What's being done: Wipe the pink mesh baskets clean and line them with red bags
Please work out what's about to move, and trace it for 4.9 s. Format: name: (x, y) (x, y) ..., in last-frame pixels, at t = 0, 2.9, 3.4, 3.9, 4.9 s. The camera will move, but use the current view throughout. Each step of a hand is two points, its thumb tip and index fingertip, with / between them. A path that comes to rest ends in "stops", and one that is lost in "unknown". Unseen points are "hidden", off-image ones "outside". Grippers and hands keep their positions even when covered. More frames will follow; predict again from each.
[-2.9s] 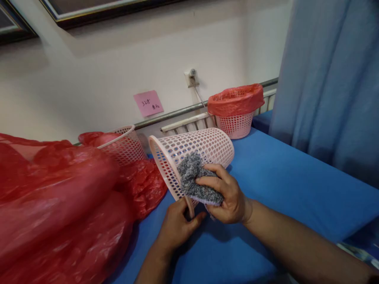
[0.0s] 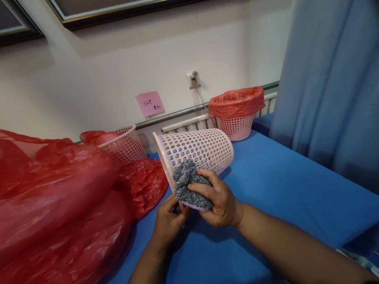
pink mesh basket: (193, 156) (185, 160) (183, 163) (181, 167) (167, 152)
gray cleaning cloth: (191, 185) (228, 157) (188, 182) (239, 150) (216, 179)
left hand: (191, 203)/(190, 204) (178, 212)/(190, 196) unknown
right hand: (200, 207)/(188, 188) (228, 155)/(230, 146) (199, 202)/(186, 183) (239, 148)/(239, 143) (217, 174)/(211, 166)

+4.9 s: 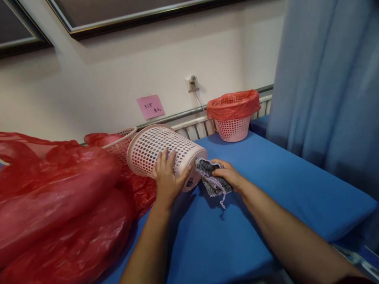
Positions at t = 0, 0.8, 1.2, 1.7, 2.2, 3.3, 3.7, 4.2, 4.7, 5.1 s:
pink mesh basket: (166, 154) (172, 153) (172, 152) (172, 153) (171, 155) (170, 153) (174, 152) (173, 152) stops
gray cleaning cloth: (212, 178) (210, 168) (207, 163) (209, 162) (218, 162) (206, 185) (201, 169) (204, 166) (211, 170) (205, 189)
left hand: (188, 167)/(174, 152) (184, 174)/(176, 158) (187, 176)/(178, 160) (187, 176)/(179, 161) (186, 176)/(178, 161) (185, 176)/(177, 161) (188, 177)/(180, 162) stops
right hand: (213, 174)/(207, 166) (212, 169)/(212, 158) (208, 175)/(206, 158) (212, 168)/(214, 152) (219, 163)/(220, 152) (208, 181)/(202, 172) (205, 181)/(200, 165) (209, 174)/(207, 157) (214, 172)/(210, 161) (207, 186)/(203, 179)

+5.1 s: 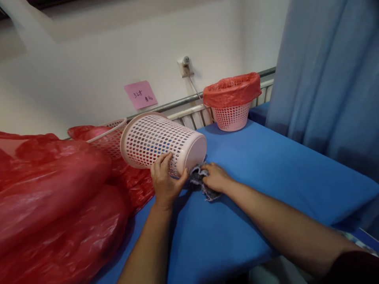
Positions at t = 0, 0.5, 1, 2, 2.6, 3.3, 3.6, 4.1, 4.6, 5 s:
gray cleaning cloth: (203, 181) (203, 184) (205, 174) (208, 153) (207, 154) (207, 145) (207, 165) (209, 168) (209, 170) (204, 160)

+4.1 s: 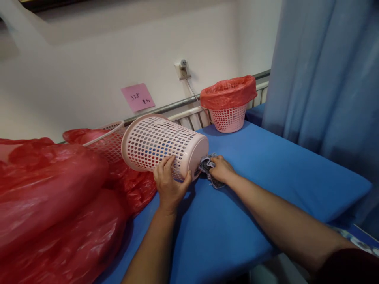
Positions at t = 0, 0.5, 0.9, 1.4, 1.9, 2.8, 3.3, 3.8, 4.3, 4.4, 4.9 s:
gray cleaning cloth: (208, 170) (207, 171) (202, 162) (209, 156) (207, 157) (204, 161) (210, 152) (212, 152) (202, 164) (197, 174) (207, 154)
right hand: (210, 169)/(207, 161) (209, 170)/(206, 162) (208, 167)/(202, 156) (212, 165)/(207, 155) (212, 160)/(206, 150) (207, 168)/(201, 157) (211, 161)/(209, 149) (214, 156)/(213, 146) (209, 167)/(201, 158) (204, 178)/(195, 170) (211, 161)/(205, 149)

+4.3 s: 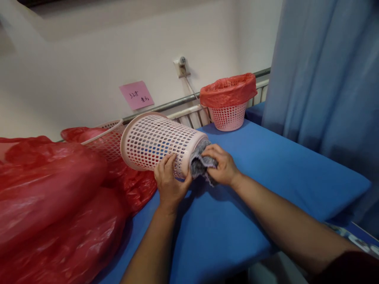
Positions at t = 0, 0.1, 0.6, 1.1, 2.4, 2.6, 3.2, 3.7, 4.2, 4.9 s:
gray cleaning cloth: (201, 163) (197, 172) (207, 152) (208, 152) (211, 148) (207, 170) (205, 167) (199, 173) (210, 142) (198, 170)
right hand: (208, 166)/(200, 157) (204, 176)/(194, 168) (211, 159)/(205, 147) (213, 158)/(207, 148) (214, 155)/(211, 143) (209, 168)/(206, 163) (210, 166)/(205, 159) (202, 179)/(193, 175) (213, 155)/(209, 140) (202, 171)/(198, 164)

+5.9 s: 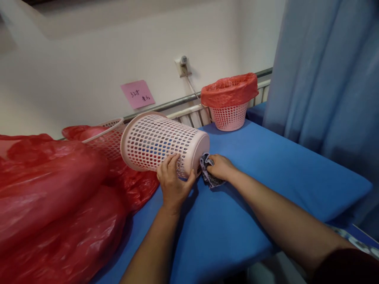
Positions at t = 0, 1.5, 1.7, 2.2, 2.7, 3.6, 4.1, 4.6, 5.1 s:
pink mesh basket: (165, 144) (164, 144) (164, 144) (165, 144) (165, 144) (166, 145) (168, 142) (172, 135) (177, 128)
gray cleaning cloth: (208, 170) (205, 179) (205, 167) (203, 160) (206, 155) (204, 175) (192, 175) (198, 175) (197, 176)
left hand: (191, 169)/(181, 155) (189, 170)/(179, 156) (190, 170)/(180, 156) (190, 172)/(181, 157) (191, 171)/(181, 156) (193, 170)/(185, 156) (151, 166)/(129, 156) (145, 157)/(130, 153) (156, 131)/(155, 130)
right hand: (208, 166)/(206, 162) (205, 178)/(198, 176) (210, 169)/(202, 163) (207, 162)/(200, 155) (209, 164)/(202, 156) (204, 166)/(204, 163) (200, 180)/(191, 169) (202, 171)/(196, 166) (202, 170)/(196, 164)

